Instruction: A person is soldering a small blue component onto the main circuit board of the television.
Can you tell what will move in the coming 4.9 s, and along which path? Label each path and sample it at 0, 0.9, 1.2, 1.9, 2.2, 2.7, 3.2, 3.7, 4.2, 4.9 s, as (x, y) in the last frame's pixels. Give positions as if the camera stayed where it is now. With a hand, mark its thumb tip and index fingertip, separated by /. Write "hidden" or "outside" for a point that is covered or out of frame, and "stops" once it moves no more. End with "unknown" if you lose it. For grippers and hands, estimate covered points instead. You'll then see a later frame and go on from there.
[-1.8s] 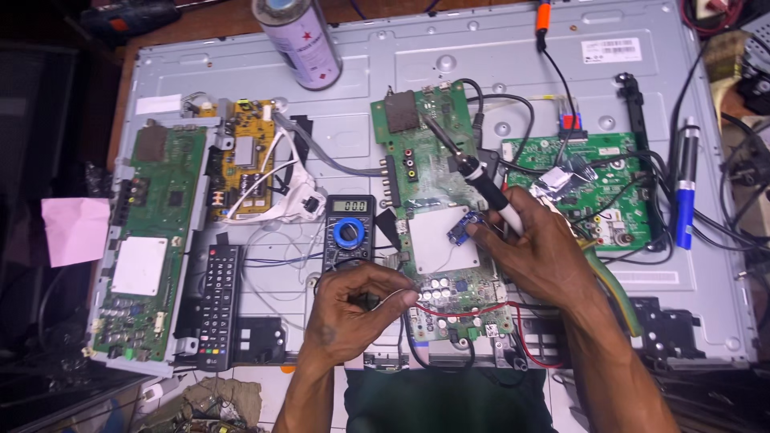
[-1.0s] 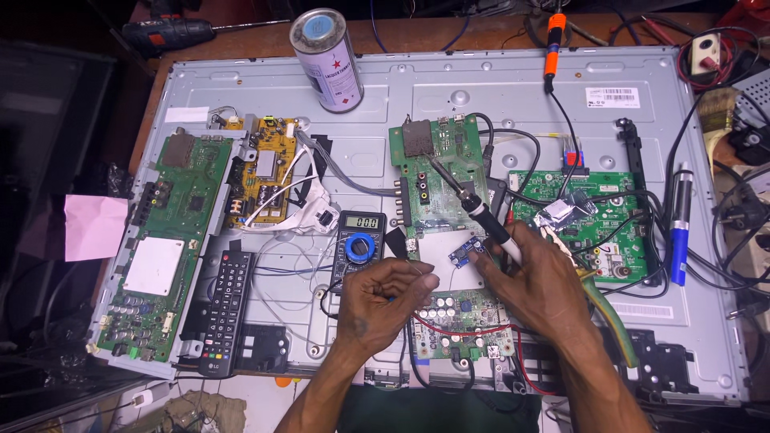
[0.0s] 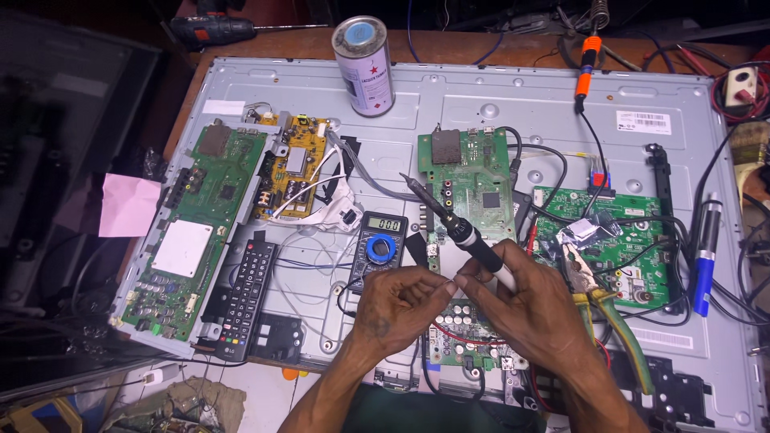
black and white soldering iron: (469, 241) (490, 220) (468, 223) (481, 233) (516, 253) (512, 290) (503, 292) stops
red and black wire lead: (460, 338) (442, 329) (456, 337) stops
left hand: (453, 293)/(451, 301) (374, 305)/(367, 292) (444, 307)/(437, 297) (440, 298)/(431, 294) (423, 293)/(413, 293) (413, 292)/(405, 293) (411, 293)/(401, 299) stops
right hand: (462, 288)/(484, 287) (462, 273)/(470, 266) (443, 269)/(459, 267) (455, 297)/(470, 279) (540, 294)/(534, 258) (530, 303)/(529, 292) (519, 304)/(515, 291) stops

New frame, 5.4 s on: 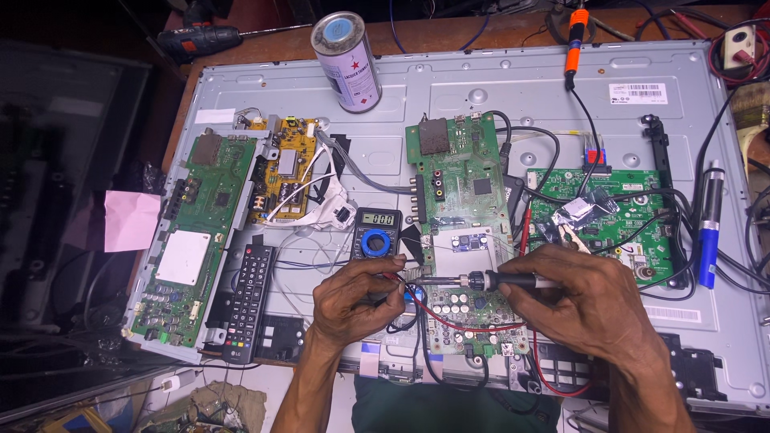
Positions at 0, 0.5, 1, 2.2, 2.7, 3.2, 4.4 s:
left hand: (401, 287)/(393, 295) (402, 289)/(392, 297) (400, 289)/(394, 297) (401, 289)/(391, 298) (402, 288)/(381, 302) (402, 289)/(393, 295) (390, 307)/(351, 273)

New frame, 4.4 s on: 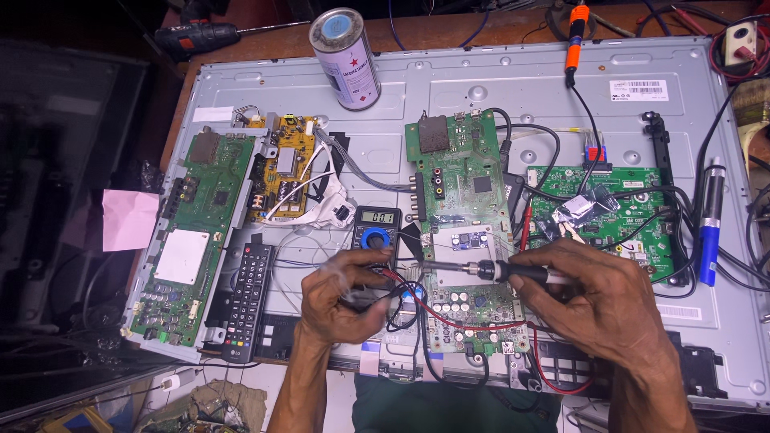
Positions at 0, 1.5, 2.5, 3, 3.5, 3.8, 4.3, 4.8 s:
black and white soldering iron: (502, 271) (527, 245) (547, 228) (572, 225) (583, 222) (572, 223) (564, 230) (525, 221)
left hand: (390, 306)/(350, 272) (368, 298)/(375, 296) (441, 366)/(441, 340) (431, 379)/(441, 352) (408, 304)/(406, 284) (419, 291)/(416, 270) (436, 290)/(436, 270) (433, 291)/(433, 257)
right hand: (516, 286)/(516, 271) (537, 276)/(537, 244) (538, 267)/(555, 243) (561, 267)/(572, 247) (576, 267)/(571, 252) (564, 273)/(549, 260) (543, 287)/(556, 253) (504, 272)/(525, 242)

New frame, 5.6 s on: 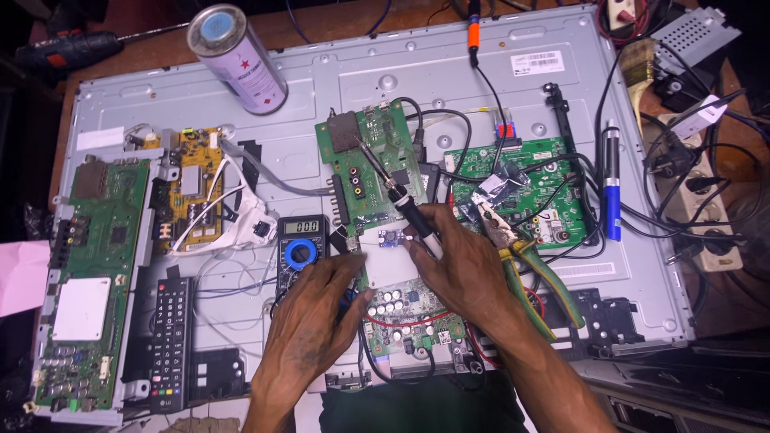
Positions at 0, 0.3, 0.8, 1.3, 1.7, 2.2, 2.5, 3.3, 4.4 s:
black and white soldering iron: (405, 206) (464, 198) (509, 205) (585, 198) (622, 201) (556, 201) (513, 208) (498, 221) (483, 226)
small blue circuit module with thin leads: (395, 238) (423, 228) (444, 227) (493, 211) (521, 208) (470, 216) (436, 230) (423, 239) (424, 234)
silver anti-static bag: (500, 188) (500, 188) (500, 188) (508, 187) (514, 174) (417, 181) (383, 184) (392, 202) (420, 226)
left hand: (367, 299)/(364, 264) (363, 270)/(362, 248) (413, 243)/(419, 220) (461, 218)/(476, 190) (475, 200)/(477, 194) (408, 210)/(395, 215) (389, 214)/(372, 212) (395, 236)/(374, 218) (405, 265)/(384, 205)
right hand: (408, 250)/(422, 220) (441, 249)/(463, 222) (468, 247)/(496, 224) (519, 232)/(554, 213) (543, 232)/(583, 217) (493, 242)/(531, 223) (459, 255)/(494, 232) (447, 263)/(479, 244) (436, 269)/(476, 243)

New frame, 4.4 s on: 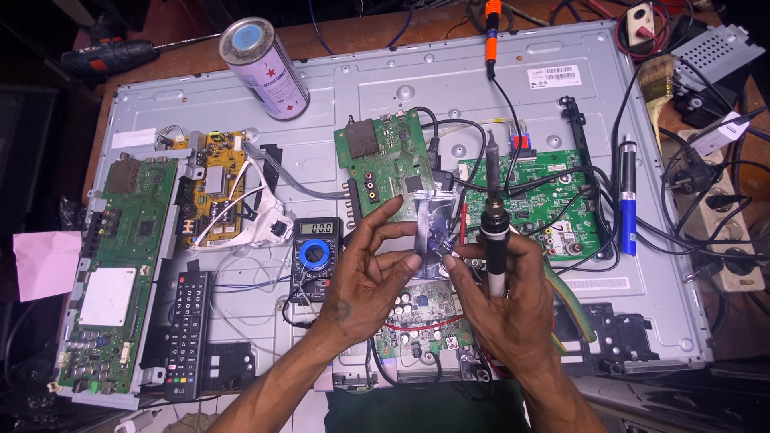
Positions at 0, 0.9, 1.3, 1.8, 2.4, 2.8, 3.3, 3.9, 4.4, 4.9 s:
black and white soldering iron: (496, 231) (472, 215) (459, 221) (453, 231) (478, 220) (477, 220) (468, 217) (493, 217) (482, 217) (489, 216)
small blue circuit module with thin leads: (438, 238) (398, 238) (389, 256) (389, 254) (396, 250) hidden hidden hidden hidden hidden
silver anti-static bag: (434, 229) (393, 232) (388, 249) (392, 248) (396, 244) (413, 240) (409, 232) (406, 226) stops
left hand: (418, 267)/(400, 208) (395, 254)/(384, 206) (377, 258)/(393, 215) (376, 260)/(417, 229) (390, 278)/(391, 207) (399, 275)/(411, 210) (420, 265)/(432, 235) (432, 259)/(451, 254) (438, 268)/(450, 254) (427, 267)/(438, 262)
right hand: (448, 271)/(489, 247) (443, 269)/(464, 242) (433, 270)/(453, 243) (427, 282)/(445, 255) (451, 269)/(468, 246) (459, 272)/(475, 247) (449, 274)/(462, 247) (464, 267)/(486, 240) (453, 270)/(471, 243) (452, 266)/(475, 241)

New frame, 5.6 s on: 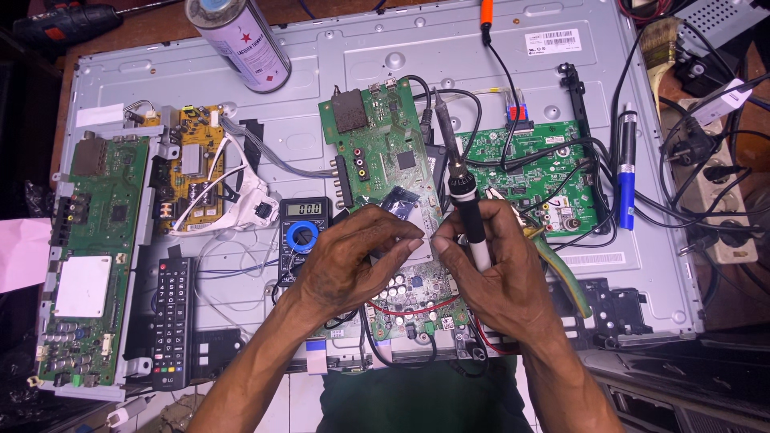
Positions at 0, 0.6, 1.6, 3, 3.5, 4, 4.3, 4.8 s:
black and white soldering iron: (464, 197) (469, 193) (459, 194) (455, 199) (470, 196) (479, 201) (498, 231) (487, 247)
left hand: (418, 244)/(426, 241) (402, 243)/(413, 240) (397, 250)/(397, 245) (400, 257)/(397, 253) (405, 251)/(406, 249) (431, 258)/(433, 257) (456, 284)/(457, 281) (444, 292)/(445, 292)
right hand: (440, 247)/(455, 224) (440, 244)/(451, 222) (422, 261)/(447, 224) (417, 260)/(442, 226) (431, 260)/(456, 223) (447, 264)/(470, 229) (463, 287)/(484, 253) (459, 300)/(479, 274)

